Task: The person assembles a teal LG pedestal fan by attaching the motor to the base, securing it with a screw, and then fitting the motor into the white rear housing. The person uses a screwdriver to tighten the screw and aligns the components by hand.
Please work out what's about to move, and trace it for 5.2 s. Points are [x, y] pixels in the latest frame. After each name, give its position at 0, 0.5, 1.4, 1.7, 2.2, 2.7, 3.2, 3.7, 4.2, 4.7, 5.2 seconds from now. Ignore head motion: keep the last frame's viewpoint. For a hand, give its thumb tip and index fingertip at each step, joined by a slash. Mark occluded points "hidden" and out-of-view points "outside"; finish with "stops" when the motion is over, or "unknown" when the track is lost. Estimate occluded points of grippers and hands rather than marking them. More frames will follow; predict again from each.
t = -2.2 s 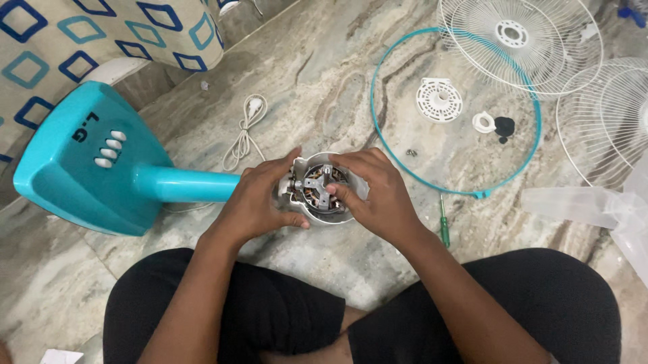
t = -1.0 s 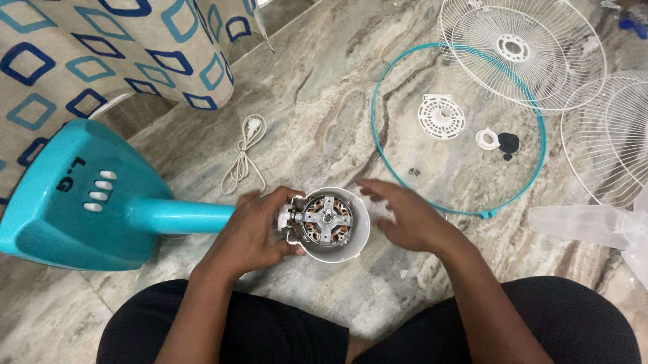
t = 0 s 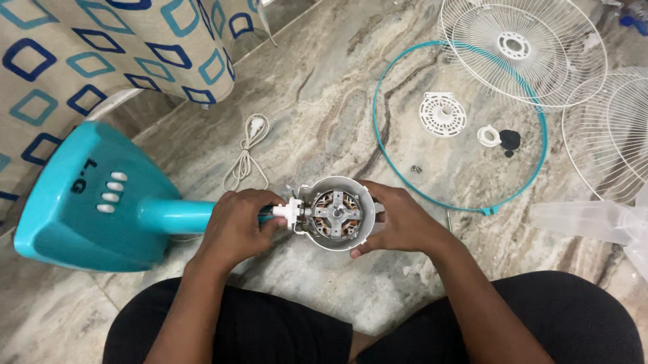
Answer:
left hand: [282, 223]/[280, 205] [286, 241]/[287, 174] [305, 245]/[298, 167] [302, 251]/[291, 167] [313, 243]/[301, 182] [311, 244]/[300, 180] [313, 260]/[299, 166] [323, 257]/[310, 182] [321, 252]/[309, 185] stops
right hand: [351, 256]/[347, 184] [354, 256]/[347, 179] [354, 252]/[353, 174] [354, 253]/[351, 175] [359, 247]/[350, 174] [364, 240]/[354, 180] [357, 256]/[352, 173] [352, 254]/[354, 165] [412, 185]/[409, 174] [410, 189]/[411, 183] [381, 171]/[376, 162]

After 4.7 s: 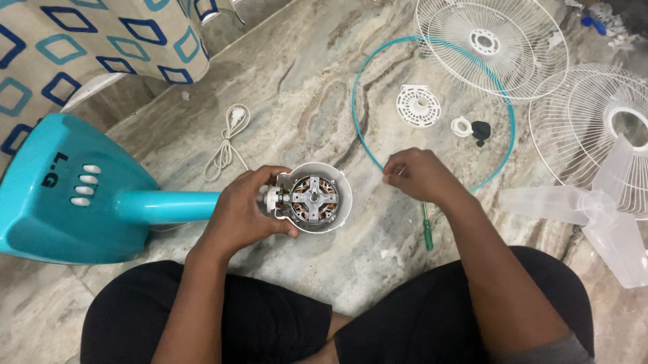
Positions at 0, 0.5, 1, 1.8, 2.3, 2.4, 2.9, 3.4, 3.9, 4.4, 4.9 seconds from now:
fan motor in white housing: [316, 197] [318, 198] [319, 201] [319, 201] [312, 213] hidden hidden hidden hidden hidden hidden
white round vented motor cover: [418, 105] [418, 105] [418, 105] [416, 133] [306, 173] [287, 199] [288, 206] [295, 198] [300, 195] [308, 197] [309, 196]
left hand: [298, 240]/[288, 173] [296, 238]/[288, 173] [298, 241]/[287, 179] [296, 243]/[288, 179] [296, 241]/[285, 183] [294, 242]/[285, 183] [295, 239]/[284, 185] [295, 246]/[283, 185] [301, 239]/[294, 170] [299, 237]/[293, 169] [296, 245]/[287, 160]
right hand: [386, 180]/[388, 176] [357, 163]/[353, 154] [400, 143]/[416, 117] [402, 152]/[426, 155] [347, 217]/[350, 152] [329, 244]/[328, 170] [335, 249]/[313, 174] [333, 247]/[306, 185] [339, 242]/[306, 178] [340, 229]/[331, 170] [340, 209]/[334, 176]

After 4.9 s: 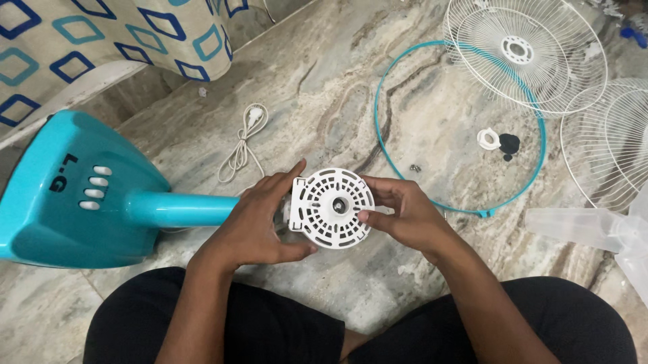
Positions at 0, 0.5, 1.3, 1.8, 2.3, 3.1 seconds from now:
left hand: [309, 253]/[303, 161] [313, 214]/[301, 165] [313, 259]/[307, 175] [314, 260]/[305, 178] [314, 255]/[302, 163] [323, 250]/[312, 167]
right hand: [357, 217]/[352, 180] [363, 195]/[358, 186] [367, 194]/[364, 192] [368, 192]/[363, 192] [366, 190]/[363, 188] [360, 213]/[357, 184]

